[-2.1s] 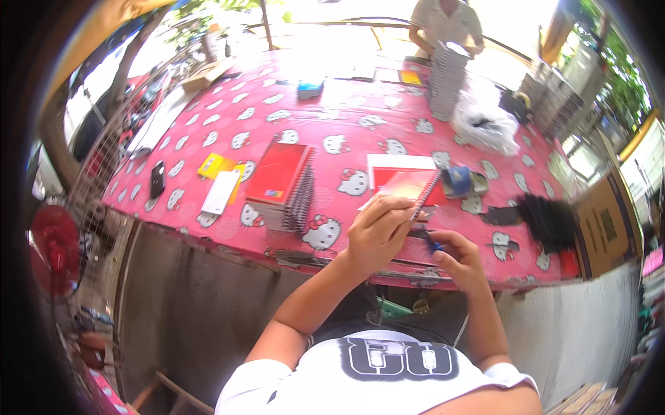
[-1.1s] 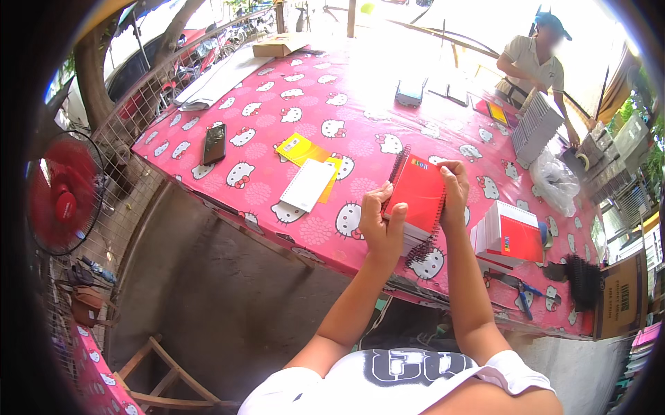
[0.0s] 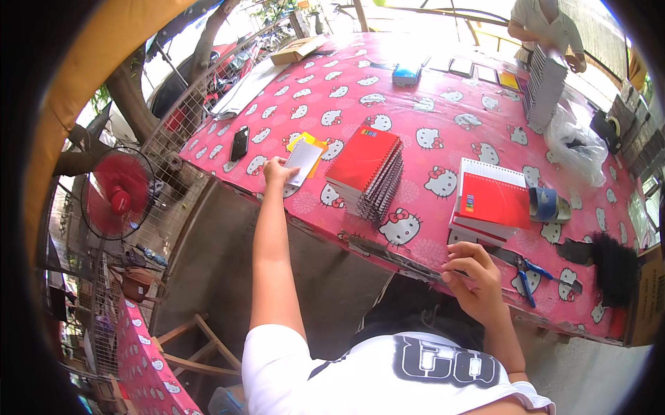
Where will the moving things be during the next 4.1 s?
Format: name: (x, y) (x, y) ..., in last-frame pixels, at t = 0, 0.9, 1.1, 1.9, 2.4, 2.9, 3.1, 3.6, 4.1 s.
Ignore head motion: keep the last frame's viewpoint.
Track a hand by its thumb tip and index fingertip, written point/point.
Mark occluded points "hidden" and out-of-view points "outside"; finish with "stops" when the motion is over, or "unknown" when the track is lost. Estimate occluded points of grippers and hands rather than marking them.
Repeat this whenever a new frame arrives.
red notebook with white back: (302, 162) (476, 272) (533, 282) (539, 283) (521, 186) (520, 193) (527, 188) (524, 190) (518, 188)
left hand: (296, 171)/(282, 161) (454, 245)/(456, 241) (516, 276)/(520, 256) (521, 265)/(525, 255) (495, 176)/(500, 146) (522, 179)/(525, 163) (532, 179)/(529, 177) (529, 181)/(524, 175) (529, 186)/(521, 173)
right hand: (444, 275)/(449, 267) (489, 274)/(501, 260) (542, 299)/(552, 285) (560, 286)/(565, 270) (537, 189)/(549, 175) (516, 189)/(530, 182) (578, 207)/(586, 196) (592, 232)/(596, 231) (548, 196)/(552, 182)

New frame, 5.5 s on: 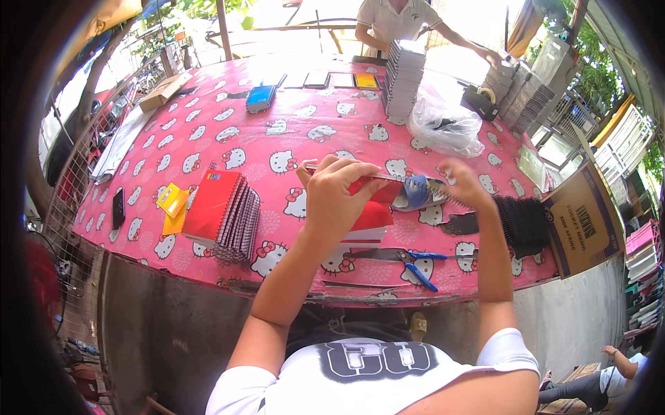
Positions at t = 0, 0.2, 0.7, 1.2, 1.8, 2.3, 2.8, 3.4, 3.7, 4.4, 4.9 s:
red notebook with white back: (370, 190) (368, 191) (369, 192) (363, 189) (368, 184) (343, 177) (359, 201) (218, 188) (209, 204) stops
red notebook: (371, 216) (371, 216) (371, 216) (371, 216) (371, 216) (371, 216) (371, 216) (371, 216) (371, 216) (371, 216) (360, 202)
blue-handled cutting pliers: (416, 264) (416, 264) (416, 264) (416, 264) (416, 264) (411, 265) (393, 249) (413, 262) stops
blue and grey slide sandal: (421, 193) (416, 179) (410, 157) (386, 140) (416, 166) (411, 200) stops
black spiral coil: (421, 185) (418, 186) (422, 194) (402, 175) (370, 166) (369, 161) (381, 206) (196, 167) (191, 196) stops
left hand: (383, 185)/(374, 170) (379, 190)/(367, 170) (378, 187)/(363, 170) (354, 175)/(333, 157) (340, 177)/(334, 171) (360, 169)/(354, 159) (365, 230)/(365, 221) (177, 198)/(176, 212) (182, 215)/(189, 212) (170, 233)/(169, 220) (272, 209)/(268, 190)
right hand: (437, 185)/(438, 170) (428, 198)/(434, 178) (430, 171)/(415, 149) (405, 165)/(394, 142) (432, 178)/(437, 164) (405, 273)/(416, 249) (391, 261)/(402, 235) (412, 268)/(420, 251) (275, 274)/(276, 246) (228, 197)/(236, 190) (384, 192)/(396, 186)

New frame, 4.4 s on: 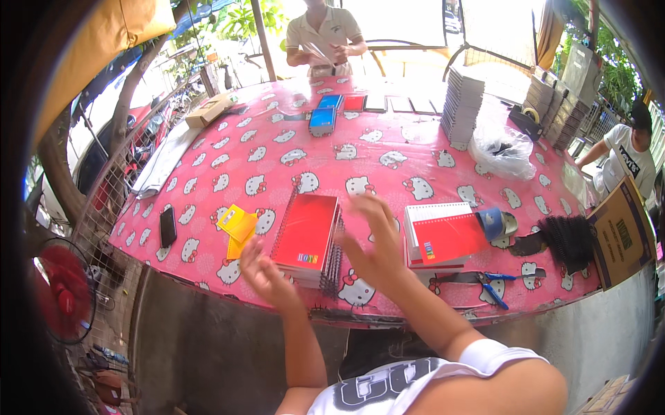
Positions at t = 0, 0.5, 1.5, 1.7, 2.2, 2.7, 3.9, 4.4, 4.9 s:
red notebook: (446, 232) (446, 228) (437, 237) (436, 235) (450, 194) (457, 210) (467, 213) (464, 218) (464, 218)
left hand: (255, 258)/(250, 242) (389, 238)/(383, 218) (387, 230)/(385, 219) (387, 234)/(386, 224) (389, 221)/(382, 209) (431, 217)/(426, 190) (465, 205)/(461, 202) (468, 212)/(458, 201) (468, 211)/(458, 203)
right hand: (341, 225)/(347, 217) (469, 219)/(476, 212) (424, 244)/(414, 234) (430, 242)/(418, 237) (454, 198)/(444, 182) (472, 218)/(481, 195) (551, 227)/(553, 222) (491, 212)/(492, 200) (492, 207)/(489, 198)

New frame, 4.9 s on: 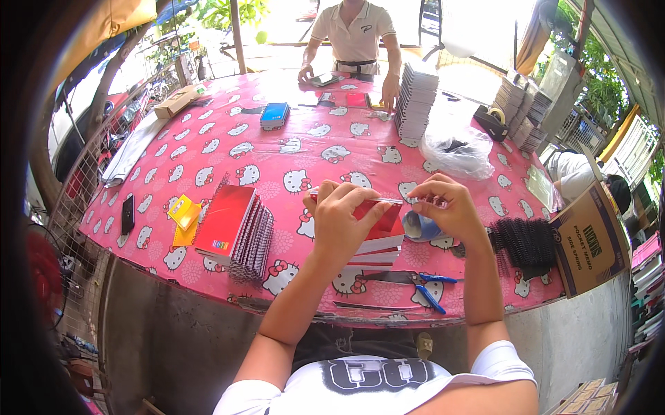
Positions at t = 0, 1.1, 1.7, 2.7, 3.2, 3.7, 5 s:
blue and grey slide sandal: (424, 225) (424, 225) (424, 225) (424, 225) (428, 223) (430, 222) (427, 161)
black spiral coil: (414, 201) (412, 202) (400, 204) (400, 200) (395, 203) (436, 204) (403, 203)
left hand: (386, 206)/(374, 197) (387, 207)/(377, 198) (383, 208)/(374, 200) (382, 206)/(377, 198) (381, 208)/(377, 198) (384, 206)/(376, 190) (361, 199)/(346, 179)
right hand: (416, 203)/(413, 193) (404, 206)/(399, 197) (402, 208)/(403, 197) (395, 200)/(402, 192) (394, 201)/(397, 198) (431, 237)/(441, 207) (415, 186)/(406, 165)

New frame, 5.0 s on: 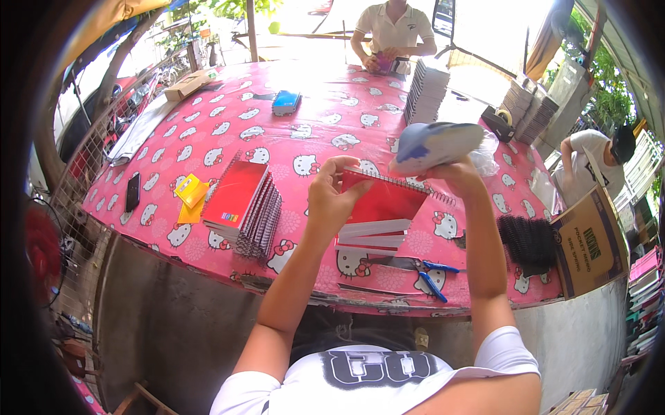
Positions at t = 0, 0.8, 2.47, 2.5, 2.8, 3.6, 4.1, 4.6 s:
red notebook: (382, 197) (369, 177) (242, 193) (243, 192) (230, 192) stops
red notebook: (374, 215) (374, 215) (374, 215) (374, 215) (374, 215) (361, 212) (373, 184) (370, 199)
blue and grey slide sandal: (436, 146) (434, 212) stops
black spiral coil: (412, 186) (398, 172) (223, 183) (223, 182) (211, 187) stops
left hand: (371, 179)/(357, 160) (385, 210)/(391, 209) (202, 206)/(212, 205) (204, 205)/(212, 206) (165, 234)/(164, 221) (294, 212)/(296, 197) (351, 182)/(347, 159) (349, 189)/(348, 154)
right hand: (423, 172)/(415, 151) (428, 266)/(445, 237) (257, 159)/(262, 161) (258, 155)/(261, 159) (309, 203)/(301, 179) (354, 217)/(342, 212) (420, 177)/(428, 153) (381, 198)/(391, 183)

